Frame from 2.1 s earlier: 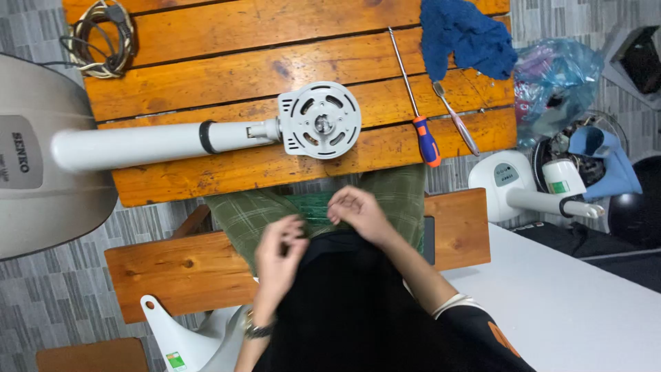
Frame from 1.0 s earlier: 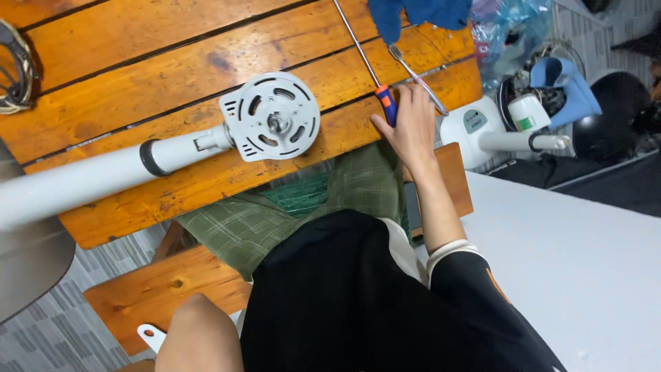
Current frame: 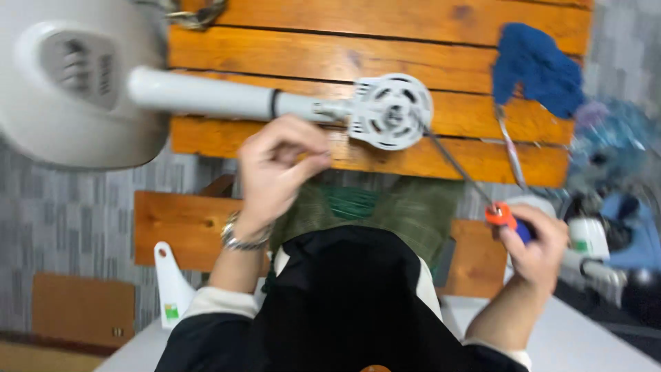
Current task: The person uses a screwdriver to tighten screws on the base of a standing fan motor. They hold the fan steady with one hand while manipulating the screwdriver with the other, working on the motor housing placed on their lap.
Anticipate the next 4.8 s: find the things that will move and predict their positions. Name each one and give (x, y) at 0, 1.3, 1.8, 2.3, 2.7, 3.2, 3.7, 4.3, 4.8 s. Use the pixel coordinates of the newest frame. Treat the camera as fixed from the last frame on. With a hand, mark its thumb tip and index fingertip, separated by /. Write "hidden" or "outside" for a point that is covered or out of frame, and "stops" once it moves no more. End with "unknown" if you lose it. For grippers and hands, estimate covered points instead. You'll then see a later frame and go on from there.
blue and orange screwdriver: (487, 200) (457, 217) (456, 219) (446, 240) (493, 242) (537, 213) (554, 222) (642, 255) (634, 249)
small metal screw: hidden (329, 159) (324, 162) (310, 203) (326, 192) (360, 210) (385, 204) (410, 199) (407, 194)
left hand: (333, 156)/(320, 153) (329, 159)/(321, 155) (324, 164)/(316, 161) (309, 210)/(301, 208) (325, 195)/(319, 195) (360, 225)/(358, 204) (374, 205)/(381, 201) (406, 204)/(407, 195) (404, 200)/(407, 189)
right hand: (502, 223)/(503, 212) (479, 231)/(489, 221) (484, 235)/(491, 226) (489, 267)/(491, 242) (572, 290)/(563, 255) (604, 229)/(583, 210) (619, 238)/(596, 219) outside/(646, 273) outside/(634, 262)

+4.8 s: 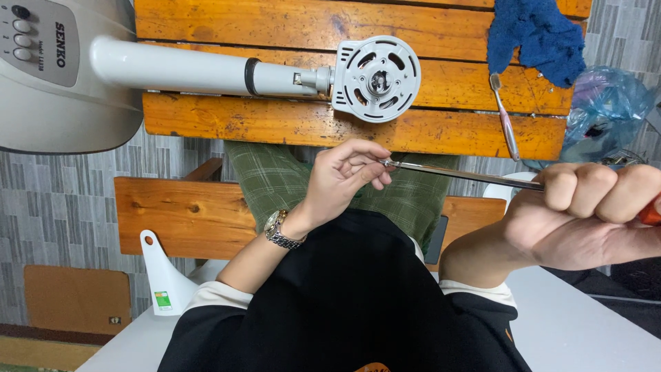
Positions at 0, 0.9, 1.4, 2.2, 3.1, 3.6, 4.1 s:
blue and orange screwdriver: (625, 202) (556, 164) (561, 143) (549, 136) (560, 132) (558, 56) outside
small metal screw: (386, 161) (406, 138) (412, 118) (413, 109) (430, 100) (425, 27) outside
left hand: (383, 168)/(387, 156) (393, 153)/(366, 66) (365, 126)/(394, 42) (370, 86)/(401, 41) (353, 86)/(323, 53) (347, 89)/(326, 63) (346, 88)/(334, 56)
right hand: outside/(623, 217) outside/(635, 200) (656, 163)/(634, 180) outside/(622, 170) outside/(626, 175) outside/(621, 108) outside

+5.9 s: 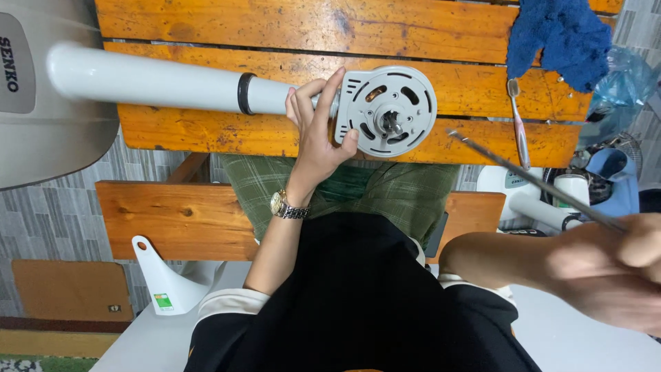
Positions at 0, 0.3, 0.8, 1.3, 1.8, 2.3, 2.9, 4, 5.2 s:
blue and orange screwdriver: (609, 222) (586, 251) (542, 234) (509, 223) (488, 212) (472, 195) (464, 211) (428, 239) (446, 205)
small metal screw: (452, 133) (398, 145) (392, 137) (391, 138) (387, 140) (388, 143) (390, 143) (387, 155) (390, 144)
left hand: (357, 128)/(339, 74) (360, 127)/(342, 70) (363, 129)/(345, 70) (366, 130)/(349, 70) (368, 128)/(351, 70) (363, 128)/(356, 79) (363, 126)/(377, 92) stops
right hand: (657, 262)/outside (658, 320)/(609, 273) (593, 301)/(542, 235) (556, 280)/(521, 216) (530, 261)/(506, 194) (503, 239)/(501, 147) (449, 242)/(513, 197) (535, 316)/(467, 233) (453, 222)/(474, 186)

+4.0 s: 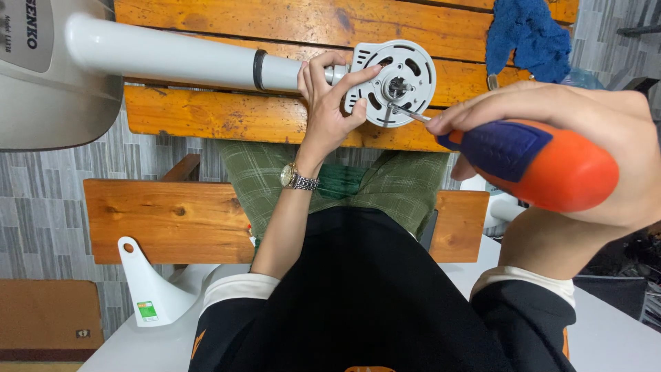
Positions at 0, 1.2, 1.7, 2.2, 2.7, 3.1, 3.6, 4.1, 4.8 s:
blue and orange screwdriver: (439, 128) (449, 114) (449, 123) (448, 118) (487, 115) (591, 128) (416, 111) (415, 126) (417, 123)
left hand: (365, 99)/(375, 69) (364, 99)/(375, 71) (363, 100)/(376, 72) (365, 99)/(376, 71) (364, 100)/(375, 73) (363, 100)/(375, 73) (365, 99)/(375, 73) (371, 103)/(375, 75) (369, 84)/(369, 82)
right hand: (531, 159)/(470, 125) (455, 128)/(472, 92) (465, 153)/(463, 118) (438, 130)/(469, 114) (485, 123)/(516, 113) (525, 129)/(530, 134) (404, 96)/(398, 85) (369, 115)/(399, 82) (376, 113)/(397, 86)

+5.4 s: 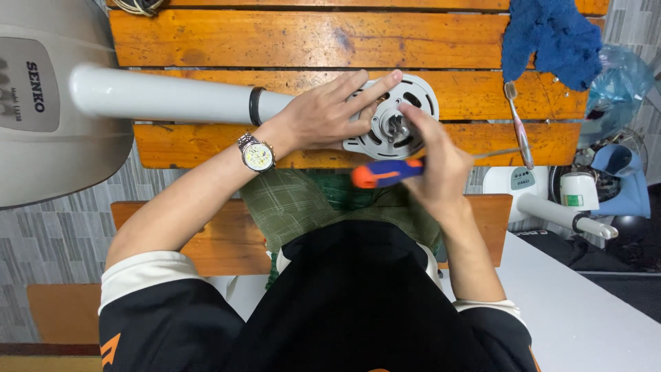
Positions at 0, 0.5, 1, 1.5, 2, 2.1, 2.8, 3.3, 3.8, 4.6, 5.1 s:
blue and orange screwdriver: (432, 164) (443, 121) (437, 126) (437, 128) (434, 131) (433, 131) (432, 135) (432, 135) (467, 138) (498, 213) (479, 221)
left hand: (367, 108)/(364, 111) (373, 103)/(361, 111) (371, 99)/(405, 93) (377, 108)/(404, 95) (371, 97)/(402, 87) (369, 95)/(402, 90) (371, 110)/(371, 109) (377, 142)/(370, 112) (376, 144)/(370, 110) (357, 99)/(363, 109) (361, 109)/(367, 109)
right hand: (388, 140)/(411, 110) (416, 111)/(424, 75) (416, 109)/(428, 76) (416, 109)/(426, 76) (418, 109)/(426, 78) (418, 108)/(427, 77) (415, 112)/(425, 79) (415, 111)/(424, 80) (444, 113)/(443, 86) (574, 299)/(529, 245) (537, 299)/(509, 243)

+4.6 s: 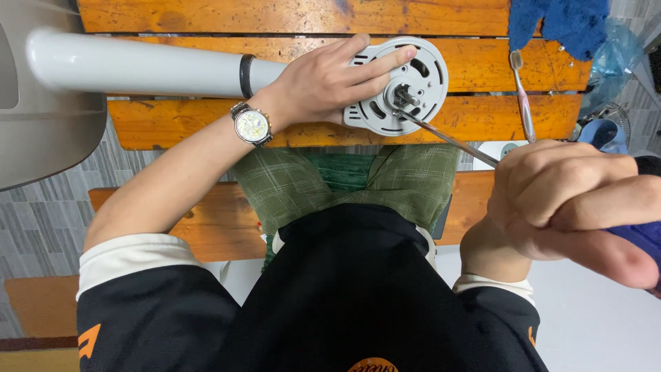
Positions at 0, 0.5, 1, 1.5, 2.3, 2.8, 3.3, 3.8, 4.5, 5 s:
blue and orange screwdriver: (537, 188) (525, 198) (526, 199) (485, 154) (468, 207) (454, 229) (521, 196) (634, 142) (519, 64) (486, 79)
left hand: (366, 69)/(372, 79) (368, 81)/(376, 80) (374, 77)/(379, 79) (363, 73)/(378, 78) (358, 86)/(376, 83) (351, 119)/(374, 85) (354, 127)/(377, 85) (355, 130)/(377, 84) (373, 120)/(389, 74) (383, 132)/(412, 60)
right hand: (638, 279)/(566, 221) (608, 282)/(554, 221) (590, 280)/(538, 226) outside/(523, 95) (486, 265)/(572, 242) (567, 285)/(476, 264) (578, 261)/(603, 201) outside (538, 92)/(558, 95) (484, 113)/(511, 103)

